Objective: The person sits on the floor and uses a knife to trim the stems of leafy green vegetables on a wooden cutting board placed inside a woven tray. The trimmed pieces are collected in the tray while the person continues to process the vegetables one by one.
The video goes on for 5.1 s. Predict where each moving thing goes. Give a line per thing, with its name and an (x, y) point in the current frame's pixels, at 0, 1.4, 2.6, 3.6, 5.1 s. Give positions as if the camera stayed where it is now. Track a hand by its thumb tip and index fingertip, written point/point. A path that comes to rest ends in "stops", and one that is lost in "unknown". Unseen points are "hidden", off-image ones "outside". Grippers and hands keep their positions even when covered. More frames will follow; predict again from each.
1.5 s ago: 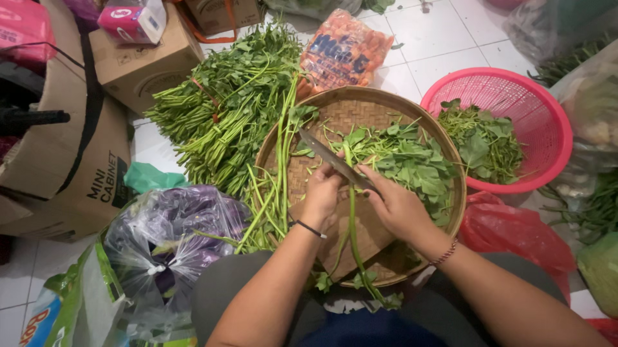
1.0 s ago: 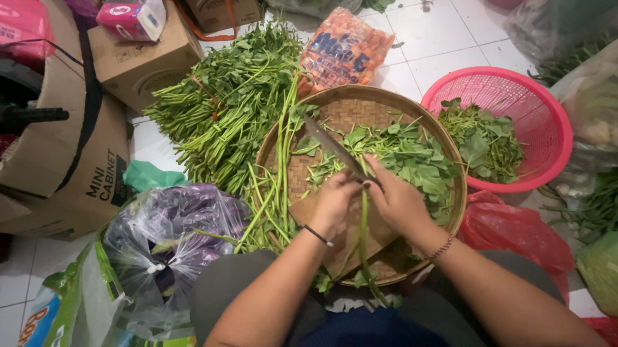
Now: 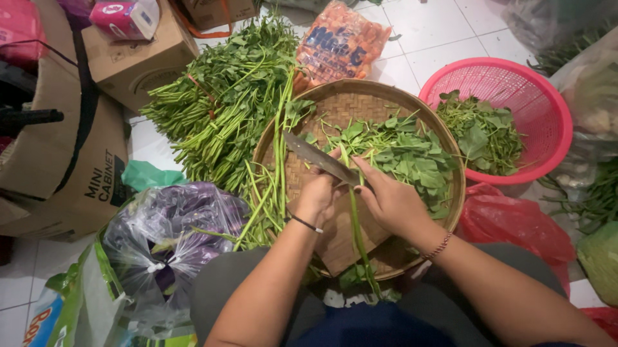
kitchen knife with wooden handle: (326, 162) (328, 161) (327, 160) (340, 138) (334, 145)
long leafy green stalks: (357, 231) (374, 234) (371, 234) (369, 231) (367, 228)
left hand: (341, 170)/(340, 149) (338, 170)/(340, 149) (348, 176)/(346, 147) (366, 190)/(368, 165) (359, 177)/(363, 169)
right hand: (359, 190)/(357, 157) (360, 186)/(350, 162) (361, 186)/(354, 156) (370, 171)/(367, 142) (365, 175)/(361, 146)

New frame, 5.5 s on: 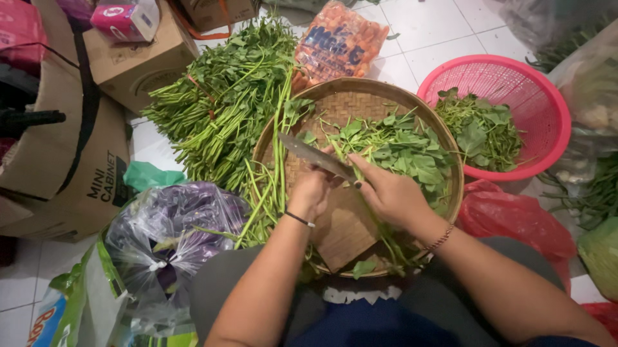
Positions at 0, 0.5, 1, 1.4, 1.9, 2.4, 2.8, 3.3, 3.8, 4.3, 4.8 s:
kitchen knife with wooden handle: (323, 160) (321, 161) (323, 159) (329, 149) (335, 144) (342, 136) (328, 158) (329, 155) (349, 143) (353, 163) (360, 141)
long leafy green stalks: (381, 229) (370, 226) (373, 227) (377, 226) (390, 234) (379, 219) (362, 225) (363, 228) (359, 224) (372, 232) (375, 221)
left hand: (329, 165)/(333, 150) (337, 168)/(344, 153) (343, 172)/(346, 154) (358, 182)/(359, 168) (363, 180)/(361, 165) (350, 172)/(351, 160) (337, 171)/(336, 148) (350, 176)/(352, 160) (346, 171)/(346, 148) (332, 160)/(322, 151) (338, 163)/(330, 156)
right hand: (362, 185)/(353, 154) (358, 187)/(350, 154) (358, 185)/(352, 153) (365, 177)/(360, 147) (366, 174)/(363, 149) (371, 169)/(365, 144) (363, 184)/(354, 155) (362, 181)/(358, 152) (376, 168)/(370, 146) (365, 178)/(354, 182) (376, 164)/(364, 170)

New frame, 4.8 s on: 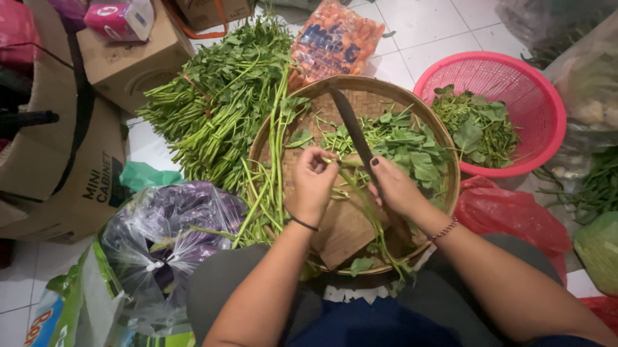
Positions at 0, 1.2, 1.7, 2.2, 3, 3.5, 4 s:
kitchen knife with wooden handle: (358, 140) (354, 139) (344, 144) (333, 162) (329, 159) (337, 154) (327, 161)
long leafy green stalks: (374, 220) (382, 230) (356, 221) (365, 223) (364, 230) (360, 232) (359, 220)
left hand: (336, 162)/(329, 156) (359, 176)/(359, 167) (312, 149)/(313, 145) (331, 167)/(325, 138) (347, 173)/(348, 160) (348, 177)/(348, 160) (337, 175)/(335, 148)
right hand: (375, 163)/(363, 169) (375, 163)/(368, 174) (372, 168)/(361, 157) (367, 183)/(353, 166) (363, 183)/(357, 153) (364, 177)/(359, 149) (361, 186)/(355, 155)

